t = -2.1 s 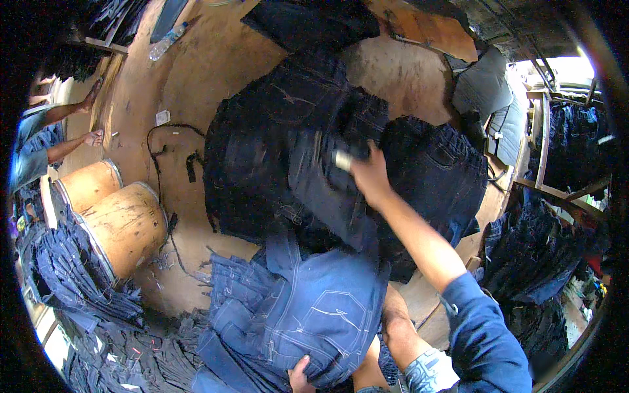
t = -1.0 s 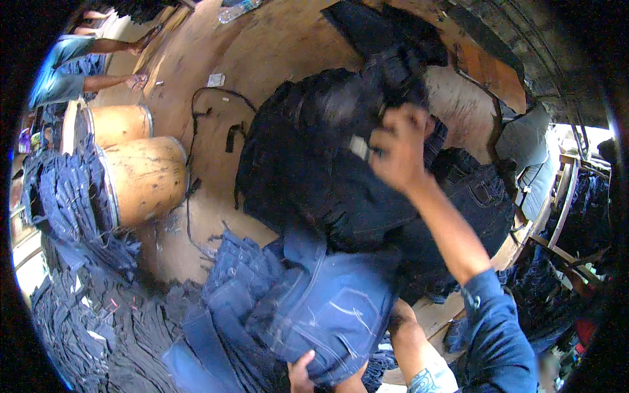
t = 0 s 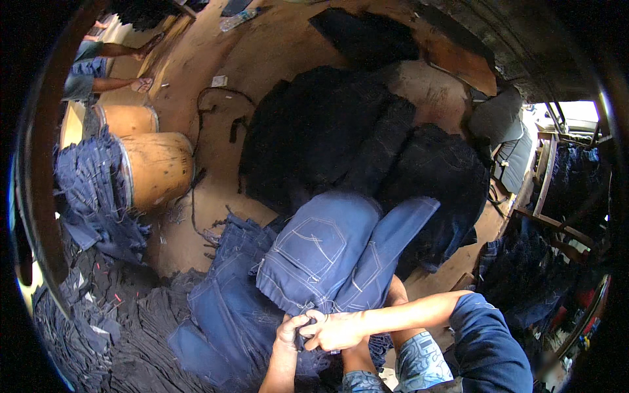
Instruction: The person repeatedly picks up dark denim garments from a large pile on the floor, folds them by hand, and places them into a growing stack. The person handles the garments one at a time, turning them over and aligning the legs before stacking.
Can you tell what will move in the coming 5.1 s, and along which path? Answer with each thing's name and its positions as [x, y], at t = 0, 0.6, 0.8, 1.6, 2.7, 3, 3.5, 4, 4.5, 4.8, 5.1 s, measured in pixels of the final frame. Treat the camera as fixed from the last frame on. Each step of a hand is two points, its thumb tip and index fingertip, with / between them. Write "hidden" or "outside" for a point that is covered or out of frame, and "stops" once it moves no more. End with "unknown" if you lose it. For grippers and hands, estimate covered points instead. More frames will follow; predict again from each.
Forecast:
blue denim shorts bundle: [383, 251] [381, 290] [378, 298] [373, 284] outside outside [334, 352] [334, 352] hidden hidden hidden
dark denim shorts: [314, 251] [317, 257] [310, 264] [306, 262] hidden hidden hidden hidden hidden hidden hidden
dark denim shorts: [339, 133] [340, 132] [348, 133] [353, 133] outside outside hidden hidden hidden hidden hidden
dark denim shorts: hidden hidden hidden hidden hidden hidden hidden [324, 151] [324, 151] [329, 146] [288, 157]
left hand: [303, 318]/[310, 310] [308, 320]/[302, 311] [306, 328]/[298, 322] [306, 326]/[307, 323] outside outside [369, 374]/[357, 375] [352, 379]/[345, 374] [313, 332]/[312, 330] [315, 233]/[306, 221] [313, 166]/[291, 129]
right hand: [330, 348]/[330, 342] [384, 108]/[415, 122] [388, 123]/[406, 120] [362, 129]/[370, 119] outside outside [427, 339]/[425, 332] [409, 317]/[410, 311] [405, 223]/[405, 219] [365, 121]/[387, 118] [317, 177]/[318, 160]

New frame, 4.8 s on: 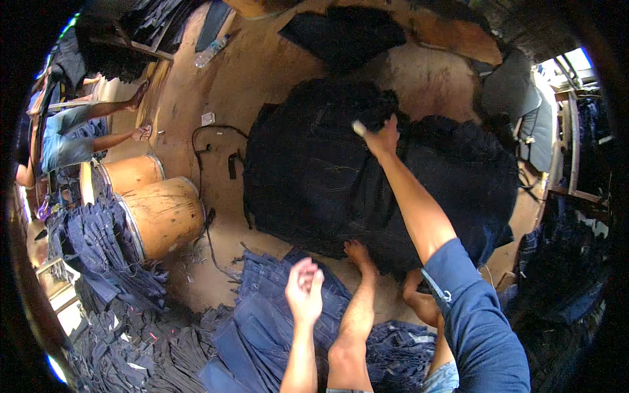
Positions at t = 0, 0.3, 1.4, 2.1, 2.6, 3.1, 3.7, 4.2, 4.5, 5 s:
dark denim shorts: [334, 162] [291, 184] [283, 230] [309, 272] [292, 259] [292, 266] hidden hidden hidden hidden
dark denim shorts: hidden hidden [318, 127] [314, 149] [300, 189] [358, 248] [341, 312] [357, 308] [361, 312] [382, 312]
dark denim shorts: [457, 187] [457, 187] [457, 187] [457, 187] [457, 187] [457, 187] [443, 195] [436, 192] [431, 184] [430, 203]
left hand: [317, 272]/[307, 260] [301, 199]/[271, 162] [269, 257]/[252, 256] [282, 310]/[268, 304] [321, 298]/[312, 297] [349, 297]/[350, 297] [332, 358]/[317, 348] [351, 358]/[335, 350] [349, 362]/[328, 355] [381, 357]/[368, 356]
right hand: [360, 130]/[385, 120] [306, 212]/[307, 191] [310, 263]/[289, 246] [336, 109]/[339, 92] [320, 235]/[324, 224] [333, 324]/[323, 293] [461, 168]/[455, 161] [455, 146]/[449, 134] [453, 161]/[452, 135] [451, 258]/[460, 243]

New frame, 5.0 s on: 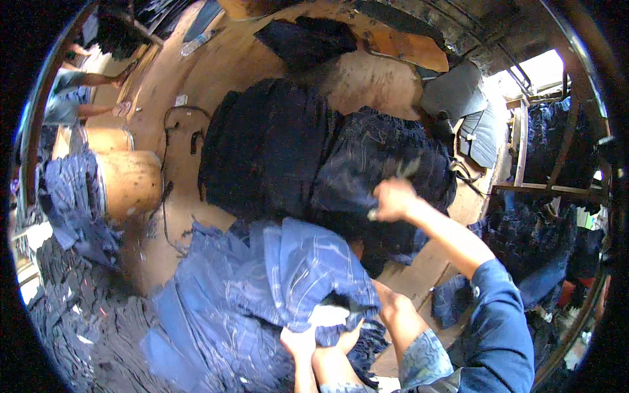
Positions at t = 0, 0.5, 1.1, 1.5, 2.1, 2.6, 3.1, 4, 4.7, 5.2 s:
dark denim shorts: [314, 275] outside outside [318, 371] hidden hidden hidden hidden hidden hidden
dark denim shorts: [364, 182] [304, 376] [308, 384] hidden hidden hidden hidden hidden hidden hidden
dark denim shorts: hidden [378, 184] [378, 184] [378, 184] [378, 184] [378, 184] [364, 186] [329, 266] [318, 280] [317, 253]
dark denim shorts: hidden hidden hidden hidden hidden hidden hidden [390, 156] [379, 171] [377, 210]
left hand: [314, 320]/[301, 319] outside outside outside [299, 353]/[290, 346] [372, 218]/[371, 219] [354, 225]/[361, 224] [336, 274]/[329, 264] [332, 295]/[316, 284] [388, 262]/[366, 256]
right hand: [377, 216]/[385, 205] outside outside/[340, 379] [407, 297]/[410, 290] [417, 192]/[430, 181] [420, 195]/[420, 187] [401, 208]/[405, 203] [395, 194]/[387, 163] [379, 164]/[378, 157] [358, 237]/[368, 235]

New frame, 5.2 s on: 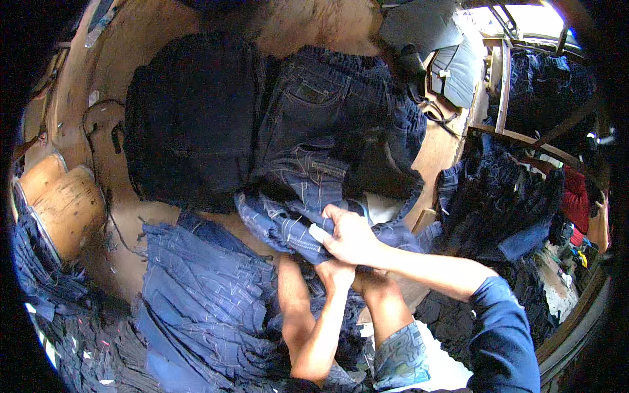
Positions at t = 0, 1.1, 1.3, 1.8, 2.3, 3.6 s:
dark denim shorts: [275, 226] [222, 236] [223, 233] [220, 237] [220, 234] hidden
dark denim shorts: [334, 192] [300, 226] [303, 227] [301, 232] [305, 252] [272, 386]
dark denim shorts: [329, 103] [327, 110] [329, 123] [319, 115] [330, 184] [289, 334]
left hand: [355, 244]/[329, 235] [270, 271]/[252, 268] [270, 268]/[250, 262] [270, 269]/[252, 262] [277, 274]/[265, 265] [274, 375]/[251, 366]
right hand: [314, 231]/[326, 223] [331, 145]/[338, 112] [339, 156]/[338, 126] [335, 117]/[347, 103] [330, 218]/[332, 212] outside

